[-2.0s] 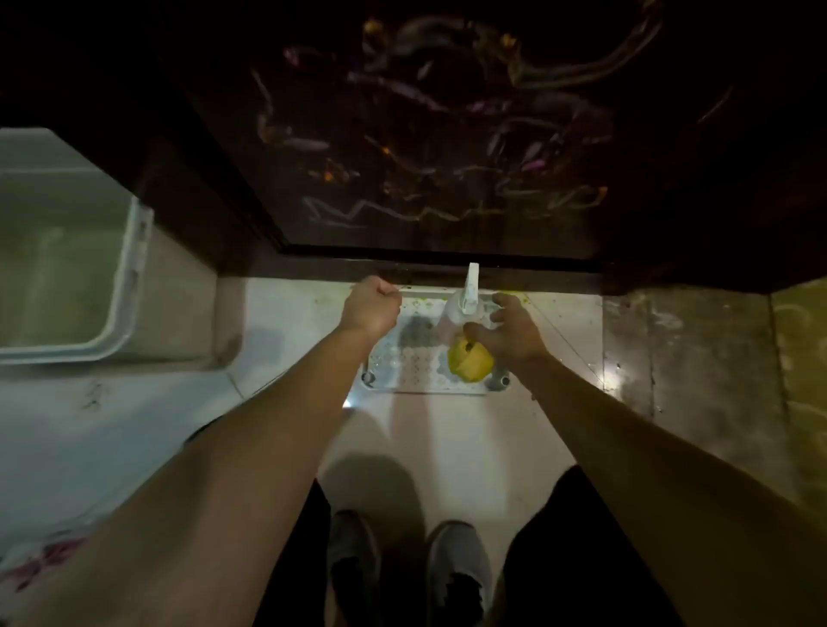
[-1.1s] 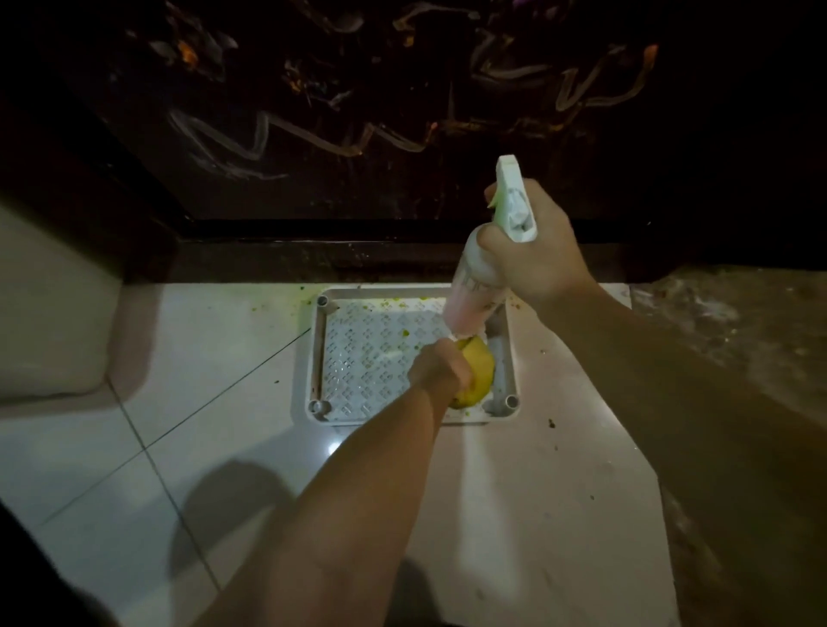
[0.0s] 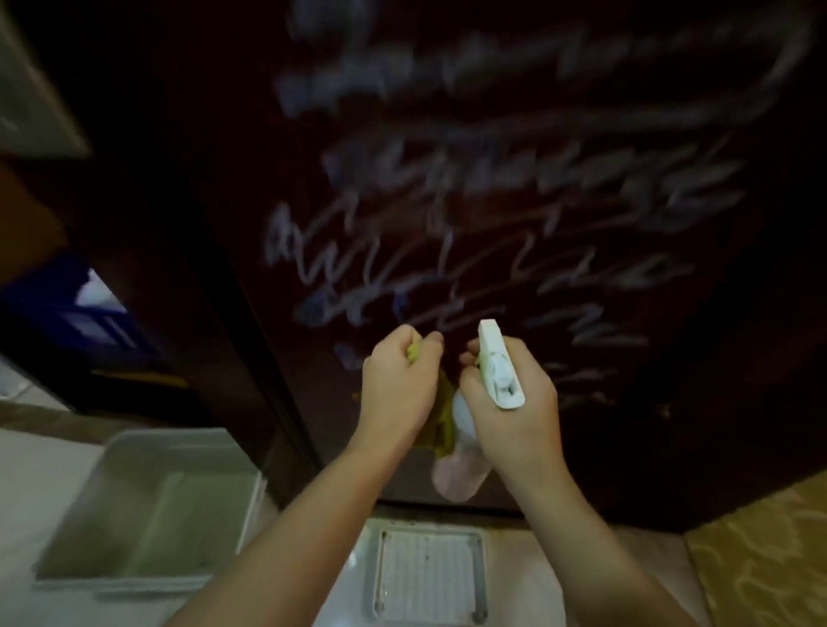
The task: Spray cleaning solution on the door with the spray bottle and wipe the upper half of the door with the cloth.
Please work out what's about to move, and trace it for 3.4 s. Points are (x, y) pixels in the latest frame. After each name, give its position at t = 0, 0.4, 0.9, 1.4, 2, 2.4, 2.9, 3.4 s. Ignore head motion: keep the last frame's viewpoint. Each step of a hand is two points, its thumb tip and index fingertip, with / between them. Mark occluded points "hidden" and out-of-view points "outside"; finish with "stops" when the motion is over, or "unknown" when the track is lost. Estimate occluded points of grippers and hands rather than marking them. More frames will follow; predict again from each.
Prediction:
white spray bottle with pink liquid: (470, 429) outside hidden hidden hidden hidden hidden hidden
yellow cloth: (438, 407) outside hidden hidden hidden hidden hidden hidden
left hand: (434, 333)/(418, 366) outside unknown

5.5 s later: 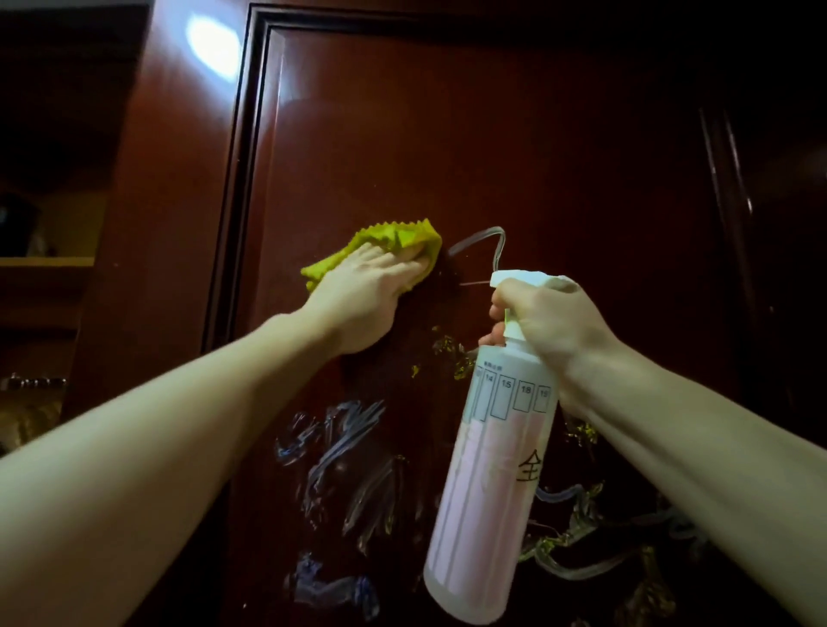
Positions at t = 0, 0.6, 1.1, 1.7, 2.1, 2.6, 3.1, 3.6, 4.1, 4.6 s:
white spray bottle with pink liquid: (500, 455) (516, 411) (544, 459) (596, 471) (615, 465) (628, 479) (595, 505) (484, 537) (464, 544) (478, 540)
yellow cloth: (381, 248) (364, 226) (372, 272) (460, 246) (503, 290) (461, 273) (418, 255) (364, 352) (373, 390) (350, 279)
left hand: (391, 283)/(413, 258) (389, 265)/(402, 221) (389, 315)/(409, 277) (463, 276)/(496, 243) (496, 324)/(539, 300) unknown
right hand: (489, 296)/(486, 302) (519, 266)/(518, 271) (539, 310)/(536, 318) (579, 321)/(574, 326) (601, 314)/(598, 324) (610, 330)/(605, 334) (569, 356)/(564, 366) (455, 385)/(452, 390) (443, 396)/(438, 398) (459, 391)/(452, 403)

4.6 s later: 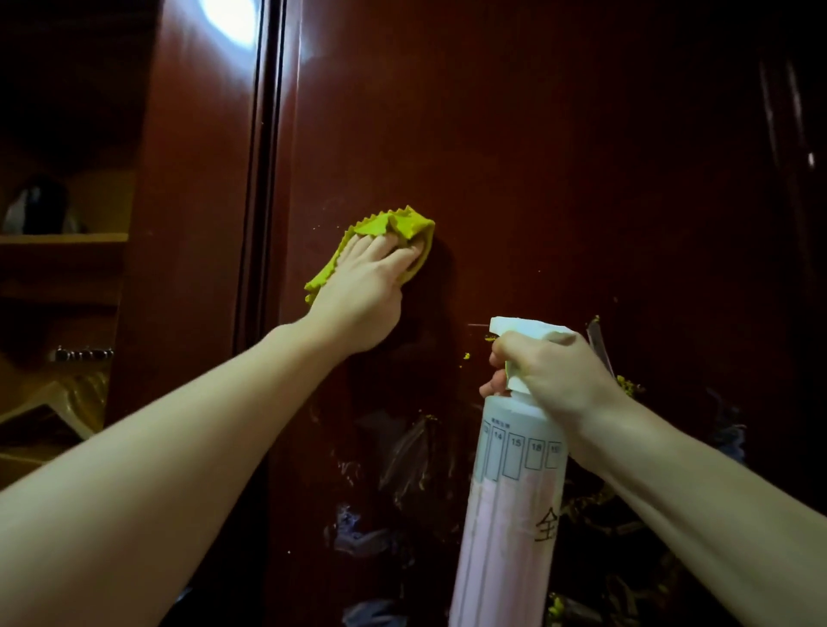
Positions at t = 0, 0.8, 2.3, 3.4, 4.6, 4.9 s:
white spray bottle with pink liquid: (513, 491) (514, 467) (469, 573) (537, 536) (621, 533) (648, 534)
yellow cloth: (377, 240) (424, 303) (346, 319) (407, 276) (477, 271) (515, 336)
left hand: (389, 280)/(410, 245) (461, 362)/(474, 316) (373, 341)/(366, 341) (435, 296)/(426, 297) (511, 300)/(500, 296) (543, 377)/(537, 368)
right hand: (492, 349)/(485, 361) (505, 320)/(501, 333) (435, 437)/(444, 455) (501, 393)/(499, 411) (591, 394)/(586, 413) (614, 394)/(611, 404)

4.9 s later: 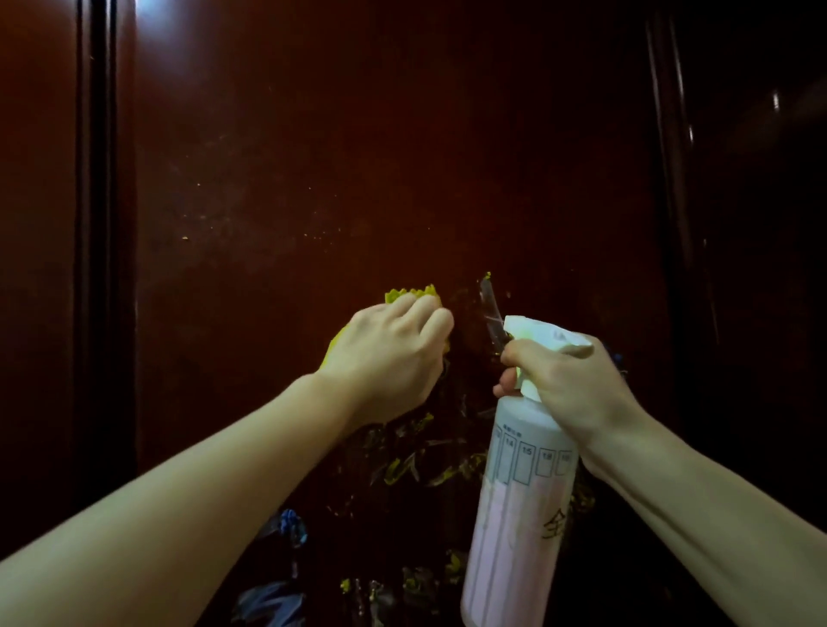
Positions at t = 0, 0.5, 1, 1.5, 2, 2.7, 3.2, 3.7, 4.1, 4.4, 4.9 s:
white spray bottle with pink liquid: (525, 485) (547, 482) (579, 492) (606, 523) (630, 531) (675, 532) (688, 534) (713, 578) (719, 582) (708, 578) (722, 577)
yellow cloth: (407, 299) (431, 231) (458, 215) (451, 216) (501, 265) (495, 236) (477, 237) (503, 249) (585, 360) (541, 269) (576, 275)
left hand: (437, 339)/(431, 331) (475, 261)/(467, 248) (502, 245)/(492, 231) (493, 242)/(486, 226) (543, 302)/(539, 285) (539, 268)/(526, 253) (511, 269)/(497, 257) (541, 284)/(528, 270) (611, 412)/(617, 396) (580, 304)/(579, 285) (616, 311)/(619, 292)
right hand: (498, 351)/(496, 360) (521, 340)/(514, 352) (545, 352)/(537, 362) (551, 378)/(552, 388) (583, 391)/(579, 394) (638, 389)/(633, 400) (637, 391)/(633, 387) (656, 439)/(663, 470) (660, 441)/(659, 441) (653, 439)/(651, 447) (665, 437)/(662, 444)

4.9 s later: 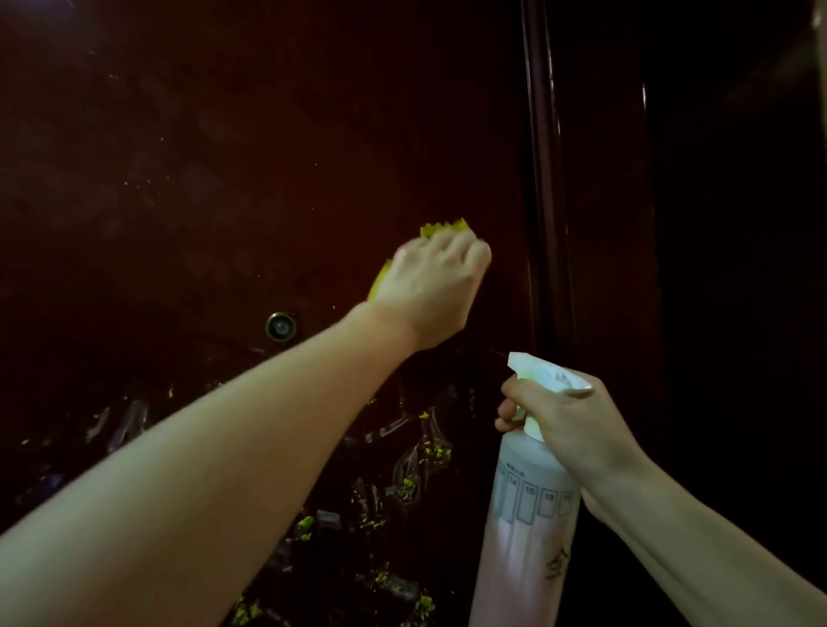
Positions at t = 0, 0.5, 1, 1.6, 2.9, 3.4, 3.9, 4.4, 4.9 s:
white spray bottle with pink liquid: (530, 515) (535, 518) (435, 532) outside outside (144, 560) (151, 364) (149, 377) (143, 404)
yellow cloth: (437, 234) (447, 285) (269, 287) outside outside (68, 394) (35, 415) (29, 366) (67, 294)
left hand: (474, 271)/(479, 251) (466, 330)/(476, 319) (315, 180)/(305, 179) outside (55, 397)/(45, 406) (128, 410)/(113, 416) (26, 289)/(19, 306) (2, 244)/outside (81, 164)/(74, 163)
right hand: (501, 390)/(497, 397) (498, 396)/(488, 395) (383, 406)/(393, 414) (91, 496)/(138, 511) (83, 473)/(144, 483) (111, 388)/(157, 401) (111, 181)/(113, 183) (105, 196)/(106, 205) (123, 221)/(106, 227)

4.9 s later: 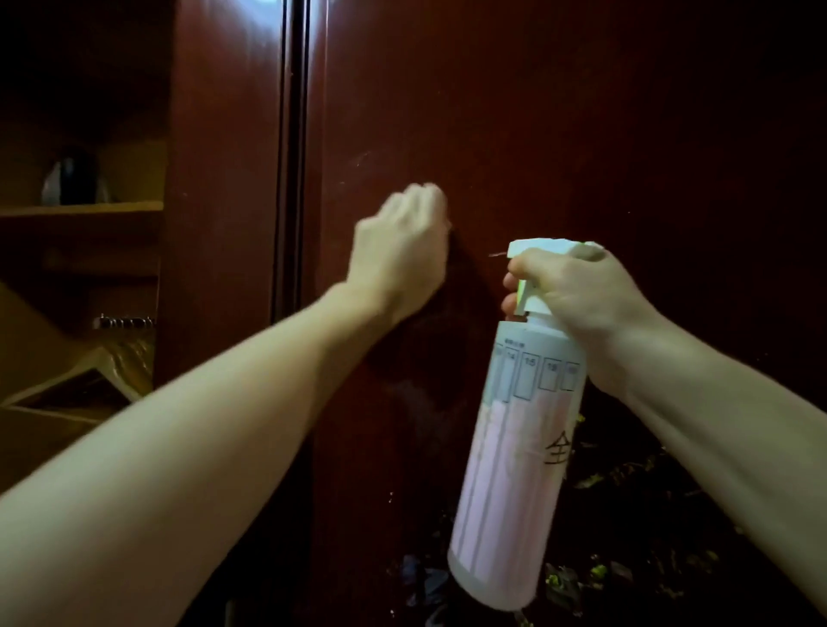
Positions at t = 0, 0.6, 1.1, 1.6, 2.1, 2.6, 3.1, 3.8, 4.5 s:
white spray bottle with pink liquid: (523, 433) (543, 423) (586, 496) (563, 565) outside outside outside outside outside
yellow cloth: (413, 322) (438, 260) (429, 289) (419, 320) (408, 354) (448, 382) (475, 396) (510, 339) (565, 356)
left hand: (440, 217)/(430, 216) (446, 159)/(436, 162) (483, 422)/(473, 430) (440, 367)/(425, 372) (403, 322)/(387, 329) (447, 356)/(432, 362) (466, 383)/(453, 395) (498, 312)/(485, 321) (555, 346)/(540, 356)
right hand: (505, 269)/(506, 275) (535, 272)/(535, 284) (559, 329)/(560, 348) (516, 412)/(520, 428) (535, 468)/(559, 491) (557, 492)/(582, 516) (592, 496)/(616, 520) (639, 500)/(672, 533) (670, 492)/(696, 520)

